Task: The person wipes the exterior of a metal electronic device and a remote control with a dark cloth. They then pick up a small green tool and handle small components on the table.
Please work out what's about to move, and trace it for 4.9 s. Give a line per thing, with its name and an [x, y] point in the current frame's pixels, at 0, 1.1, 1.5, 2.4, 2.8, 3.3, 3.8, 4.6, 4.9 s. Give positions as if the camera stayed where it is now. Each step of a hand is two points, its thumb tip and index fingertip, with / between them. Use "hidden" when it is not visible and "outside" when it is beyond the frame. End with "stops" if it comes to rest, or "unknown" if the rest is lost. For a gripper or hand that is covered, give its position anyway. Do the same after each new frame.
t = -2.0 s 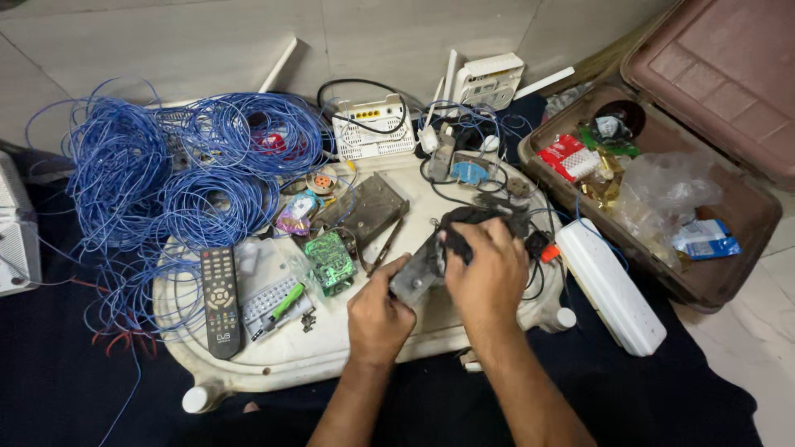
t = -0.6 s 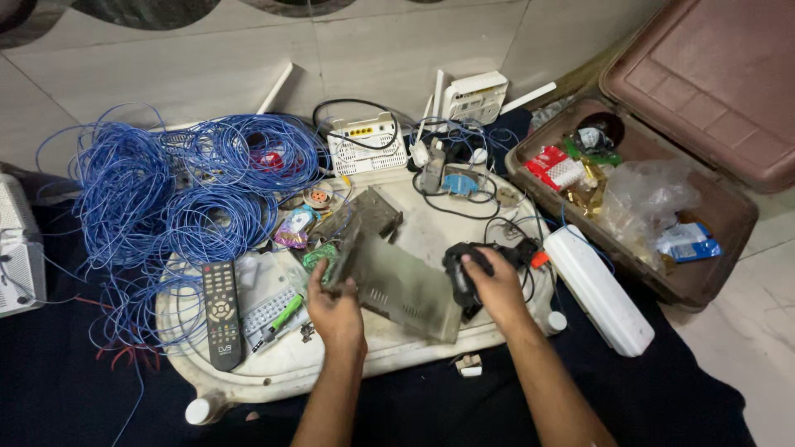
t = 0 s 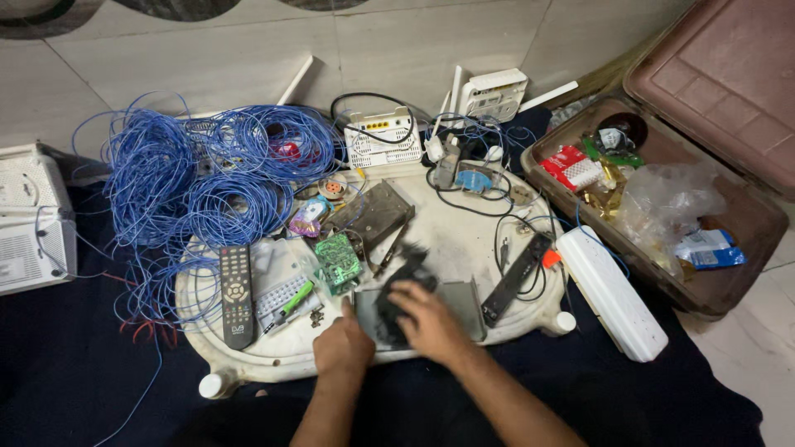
grey vented metal cover: [425, 313] [423, 308] [423, 309] [408, 297] [410, 301] [408, 303] [409, 283] [395, 264] [384, 271]
dark cloth: [404, 296] [407, 305] [511, 261] [450, 283] [466, 272] [443, 272] [429, 263] [417, 277] [447, 274]
left hand: [357, 331]/[341, 297] [366, 336]/[350, 291] [367, 331]/[347, 290] [377, 312]/[368, 311] [385, 325]/[378, 309] [385, 323]/[379, 310] [383, 312]/[379, 294] [372, 298]/[367, 279] [363, 298]/[356, 281]
right hand: [403, 322]/[393, 298] [418, 326]/[401, 311] [512, 262]/[525, 248] [443, 293]/[445, 274] [449, 292]/[449, 267] [438, 298]/[437, 274] [425, 310]/[420, 286] [418, 323]/[416, 295] [434, 302]/[438, 273]

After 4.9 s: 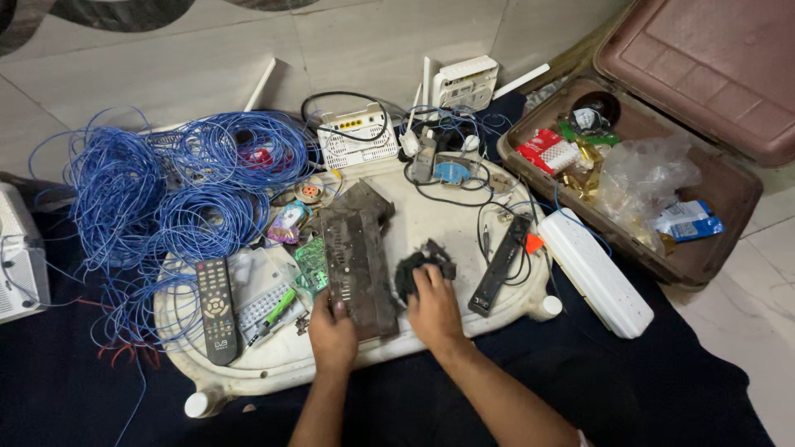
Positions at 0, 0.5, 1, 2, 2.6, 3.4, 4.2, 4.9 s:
grey vented metal cover: [359, 273] [364, 264] [367, 265] [366, 270] [372, 265] [371, 265] [363, 263] [409, 229]
dark cloth: [422, 271] [385, 278] [389, 281] [429, 268] [397, 265] [394, 271] [433, 263] [449, 249]
left hand: [339, 302]/[331, 285] [345, 302]/[338, 283] [349, 302]/[339, 282] [344, 304]/[336, 285] [355, 302]/[348, 279] [352, 301]/[343, 281] [343, 295]/[333, 280] [363, 295]/[352, 278]
right hand: [412, 300]/[413, 270] [389, 318]/[385, 291] [392, 320]/[387, 292] [416, 289]/[421, 263] [392, 306]/[396, 279] [394, 312]/[393, 285] [423, 278]/[434, 262] [440, 250]/[439, 254]

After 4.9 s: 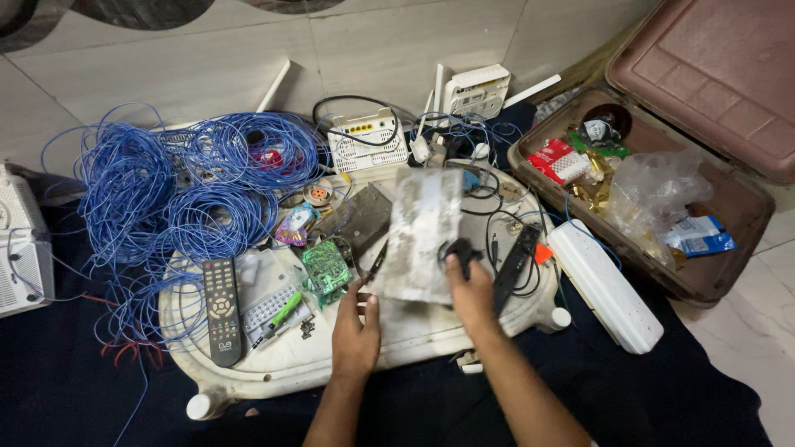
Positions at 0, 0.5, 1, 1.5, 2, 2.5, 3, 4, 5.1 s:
grey vented metal cover: [420, 236] [441, 244] [427, 255] [409, 249] [384, 243] [392, 238] [457, 186] [475, 163] [475, 163]
dark cloth: [460, 257] [476, 255] [467, 261] [507, 238] [487, 248] [457, 274] [468, 250] [384, 304] [373, 301]
black power cord with plug: [507, 238] [507, 238] [507, 238] [507, 238] [507, 238] [507, 238] [507, 238] [507, 238] [431, 258]
left hand: [373, 301]/[361, 283] [395, 325]/[373, 294] [407, 313]/[407, 307] [387, 298]/[389, 300] [380, 293]/[381, 294] [388, 297]/[385, 299] [382, 302]/[370, 281] [358, 315]/[354, 295] [413, 324]/[393, 296]
right hand: [451, 258]/[449, 262] [470, 251]/[466, 266] [459, 257]/[458, 274] [499, 252]/[508, 245] [471, 266]/[478, 249] [465, 253]/[450, 251] [483, 225]/[476, 233] [426, 285]/[432, 274] [443, 280]/[456, 271]

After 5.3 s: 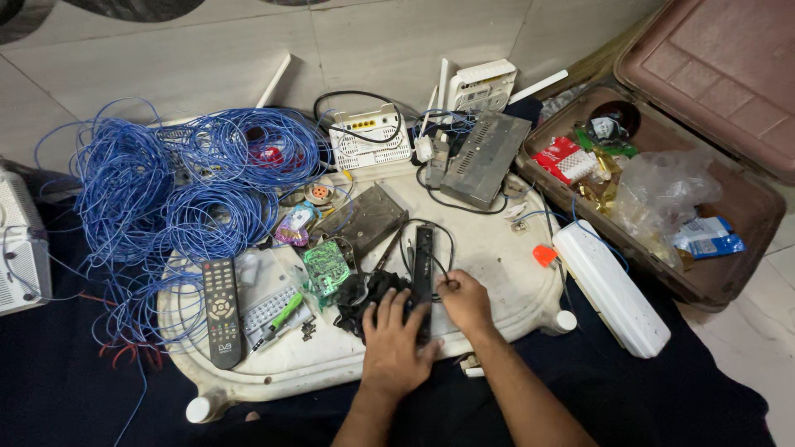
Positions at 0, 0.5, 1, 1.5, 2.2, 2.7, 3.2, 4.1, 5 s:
dark cloth: [370, 302] [348, 308] [344, 316] [341, 318] [324, 316] [471, 259] [416, 276] [420, 284] [423, 281]
long black remote-like panel: [422, 281] [410, 274] [407, 285] [406, 295] [361, 258] [358, 277] [370, 317] [368, 323] [372, 308]
black power cord with plug: [432, 258] [454, 244] [462, 258] stops
left hand: [436, 345]/[423, 305] [386, 335]/[379, 312] [383, 329]/[383, 297] [397, 337]/[383, 309] [386, 300]/[360, 283] [383, 314]/[358, 292] [387, 341]/[378, 308] [392, 344]/[384, 314] [383, 335]/[375, 306]
right hand: [439, 281]/[445, 281] [496, 243]/[481, 246] [542, 230]/[528, 230] [480, 266]/[471, 258] [421, 293]/[419, 280] [492, 264]/[497, 252] [402, 305]/[404, 287] [407, 309]/[406, 288] [417, 292]/[420, 275]

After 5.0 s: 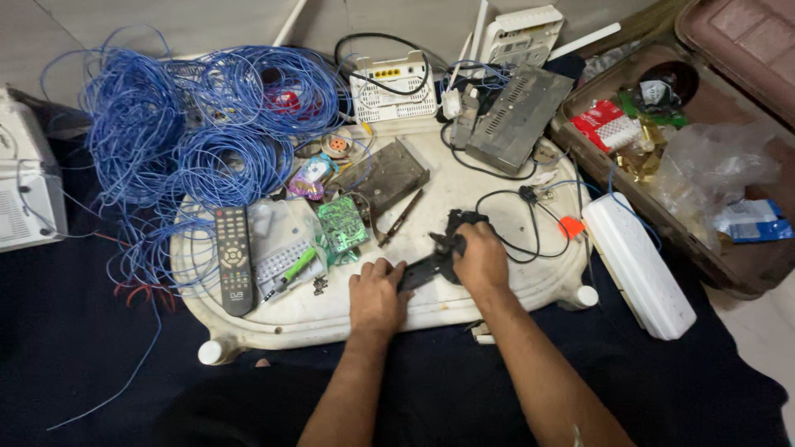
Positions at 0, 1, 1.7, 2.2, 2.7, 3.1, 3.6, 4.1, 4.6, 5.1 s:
dark cloth: [460, 243] [456, 252] [509, 220] [470, 244] [473, 241] [497, 220] [458, 242] [458, 244] [494, 201] [446, 241]
long black remote-like panel: [429, 267] [417, 278] [444, 261] [442, 265] [444, 265] [447, 262] [431, 271] [430, 270] [446, 256] [405, 280]
left hand: [412, 294]/[405, 264] [413, 296]/[408, 266] [417, 297]/[404, 258] [413, 294]/[413, 264] [416, 293]/[413, 263] [415, 293]/[412, 263] [417, 293]/[414, 264] [418, 293]/[413, 264] [422, 292]/[410, 260] [404, 299]/[387, 272]
right hand: [449, 255]/[454, 237] [429, 268]/[439, 243] [535, 218]/[536, 201] [471, 253]/[476, 232] [479, 247]/[482, 234] [496, 232]/[506, 213] [453, 260]/[470, 249] [457, 257]/[464, 241] [501, 218]/[512, 200] [427, 275]/[429, 251]

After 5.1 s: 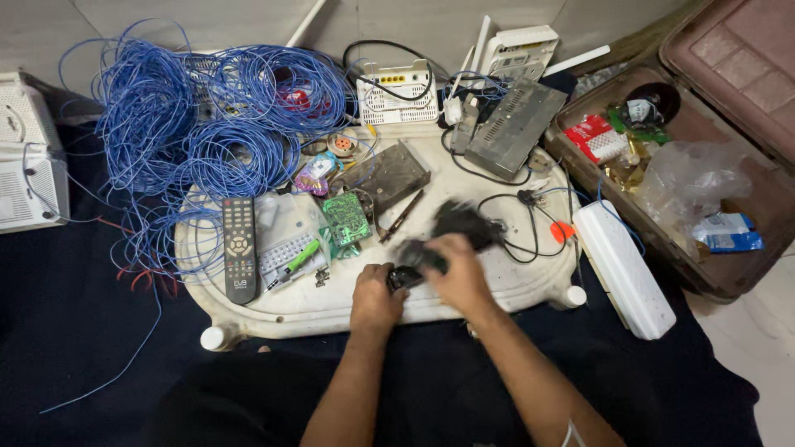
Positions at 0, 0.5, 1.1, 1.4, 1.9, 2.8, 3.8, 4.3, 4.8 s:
dark cloth: [450, 236] [416, 243] [409, 249] [409, 250] [440, 233] [425, 244] [430, 249] [419, 252] [420, 251]
long black remote-like panel: [407, 273] [449, 256] [456, 258] [459, 260] [435, 264] [448, 251] stops
right hand: [429, 269]/[432, 246] [423, 274]/[415, 255] [430, 274]/[412, 251] [430, 273]/[416, 253] [443, 258]/[443, 232] [439, 255]/[436, 231] [433, 277]/[429, 254] [426, 280]/[423, 258] [425, 280]/[423, 257]

